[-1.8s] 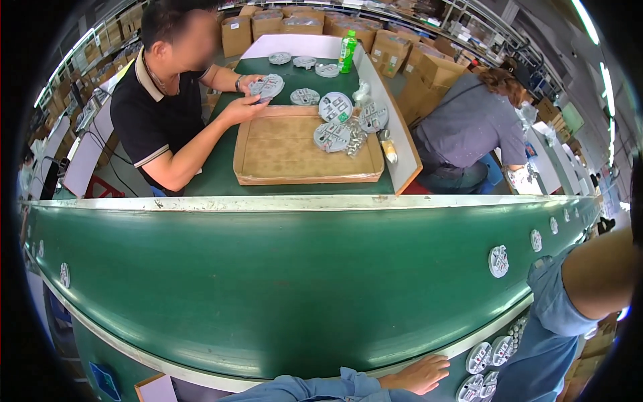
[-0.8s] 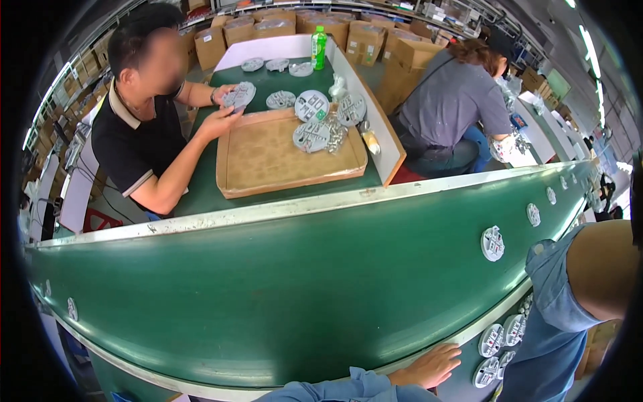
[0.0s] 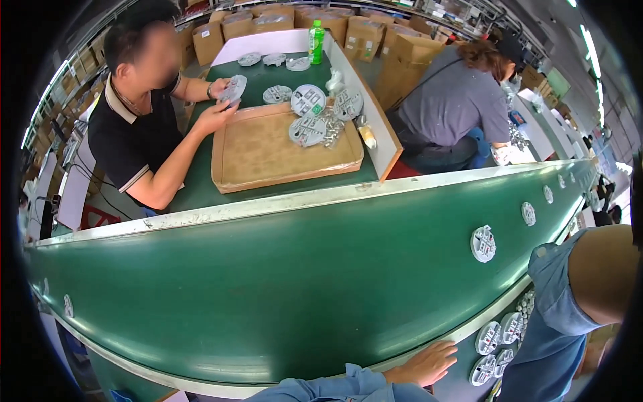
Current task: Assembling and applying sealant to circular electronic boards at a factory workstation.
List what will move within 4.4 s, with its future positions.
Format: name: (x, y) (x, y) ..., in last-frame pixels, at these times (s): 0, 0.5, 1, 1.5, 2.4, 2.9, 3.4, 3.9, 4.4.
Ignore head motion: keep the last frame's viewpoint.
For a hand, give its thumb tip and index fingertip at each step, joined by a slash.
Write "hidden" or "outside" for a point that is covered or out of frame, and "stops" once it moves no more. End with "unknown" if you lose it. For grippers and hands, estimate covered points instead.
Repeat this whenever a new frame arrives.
left hand: (445, 372)/(454, 359) (448, 373)/(458, 360) (447, 371)/(456, 360) (448, 370)/(456, 359) (441, 375)/(437, 371) (435, 378)/(427, 374) (443, 372)/(437, 369) (441, 373)/(436, 369) (449, 362)/(460, 351)
right hand: (454, 32)/(426, 36) (470, 66)/(439, 68) (386, 194)/(371, 174) (358, 270)/(347, 254) (339, 266)/(335, 258) (330, 267)/(325, 259) (320, 269)/(314, 261) (314, 279)/(304, 265) (371, 336)/(358, 316)

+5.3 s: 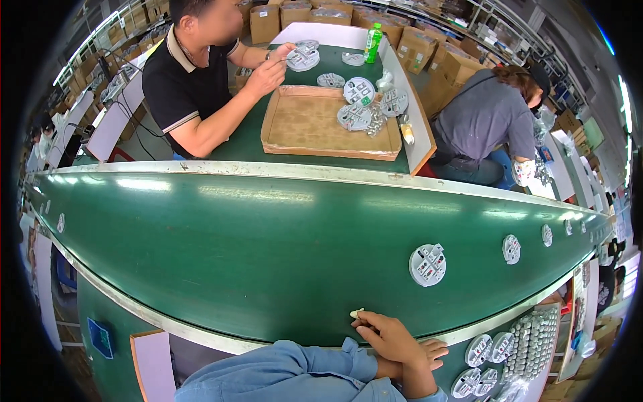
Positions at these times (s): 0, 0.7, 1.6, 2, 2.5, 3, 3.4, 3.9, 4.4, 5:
round grey socket board: (427, 264) (427, 264) (427, 264) (427, 264) (427, 264) (427, 264) (427, 264) (473, 360) (457, 377) (450, 379)
left hand: (437, 366)/(445, 354) (438, 372)/(455, 359) (413, 387)/(429, 386) (431, 375)/(443, 364) (428, 369)/(435, 361) (429, 363)/(438, 356) (365, 296)/(356, 257) (426, 358)/(442, 325) (450, 368)/(463, 345) (448, 366)/(448, 363)
right hand: (360, 329)/(355, 313) (343, 266)/(332, 246) (307, 322)/(299, 309) (329, 336)/(321, 320) (405, 377)/(402, 369) (416, 393)/(415, 387) (421, 390)/(420, 383) (422, 390)/(424, 384) (454, 401)/(460, 395) (452, 395)/(458, 391)

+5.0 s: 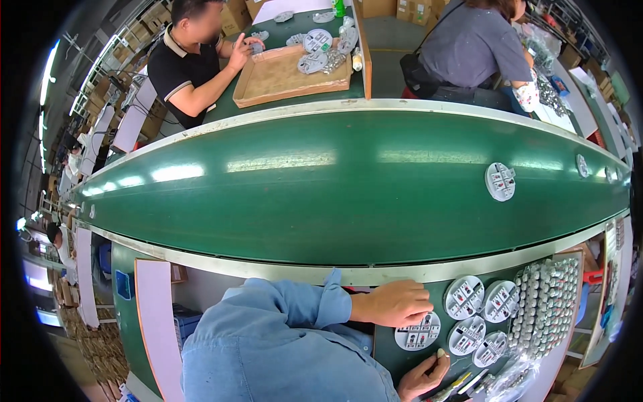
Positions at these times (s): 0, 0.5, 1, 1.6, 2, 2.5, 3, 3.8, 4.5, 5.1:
round grey socket board: (417, 329) (417, 329) (424, 332) (436, 334) (436, 334) (437, 338) stops
left hand: (423, 315)/(424, 310) (416, 331)/(436, 315) (396, 337)/(430, 310) (403, 325)/(423, 307) (412, 328)/(430, 313) (400, 331)/(428, 314) (397, 330)/(424, 313) (412, 347)/(434, 329) (409, 339)/(430, 319) (402, 336)/(437, 309)
right hand: (434, 356)/(441, 353) (430, 361)/(435, 355) (424, 383)/(432, 375) (515, 375)/(520, 372) (481, 386)/(484, 381) (425, 343)/(433, 341) (418, 345)/(425, 342) (543, 362)/(549, 359) (436, 384)/(449, 377) (416, 337)/(422, 330)

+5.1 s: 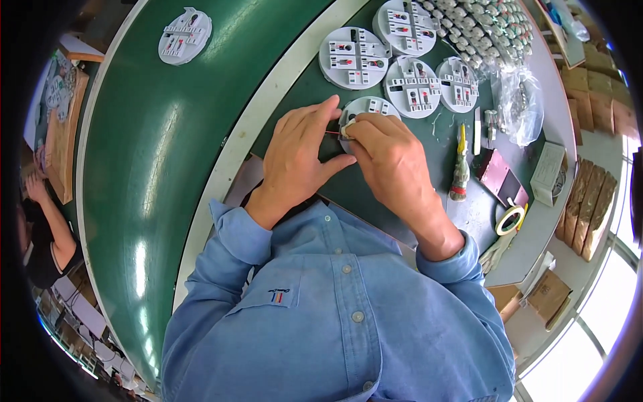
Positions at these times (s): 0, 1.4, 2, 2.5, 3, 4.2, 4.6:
round grey socket board: (185, 37) (185, 37) (185, 37) (185, 37) (185, 37) (185, 37) (140, 140)
round grey socket board: hidden hidden hidden hidden hidden (461, 155) (479, 223)
sealant tube with yellow nozzle: (460, 166) (489, 193) (389, 143) (407, 133) (463, 145) hidden (451, 174)
left hand: (346, 157)/(339, 97) (353, 152)/(352, 119) (345, 160)/(344, 109) (363, 158)/(364, 111) (347, 156)/(330, 109) (398, 195)/(416, 129) (164, 150)/(119, 141)
right hand: (356, 145)/(351, 132) (465, 184)/(475, 170) (369, 148)/(382, 127) (384, 140)/(400, 119) (424, 146)/(438, 129) (426, 163)/(455, 132) (487, 224)/(494, 212)

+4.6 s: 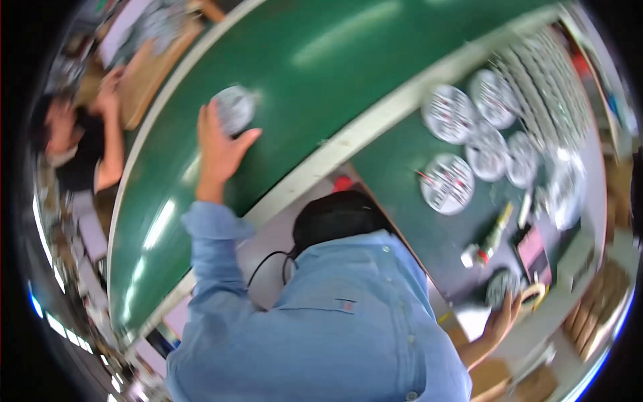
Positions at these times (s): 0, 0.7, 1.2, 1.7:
round grey socket board: (447, 184) (447, 184) (450, 180) (457, 197)
round grey socket board: (232, 110) (448, 105) stops
round grey socket board: (502, 289) (512, 275) stops
left hand: (249, 129)/(210, 102) (442, 185)/(450, 168) (442, 192)/(445, 185) (433, 220)/(452, 194)
right hand: (508, 295)/(517, 286) (498, 268)/(512, 259) (428, 208)/(465, 177) (435, 213)/(470, 180)

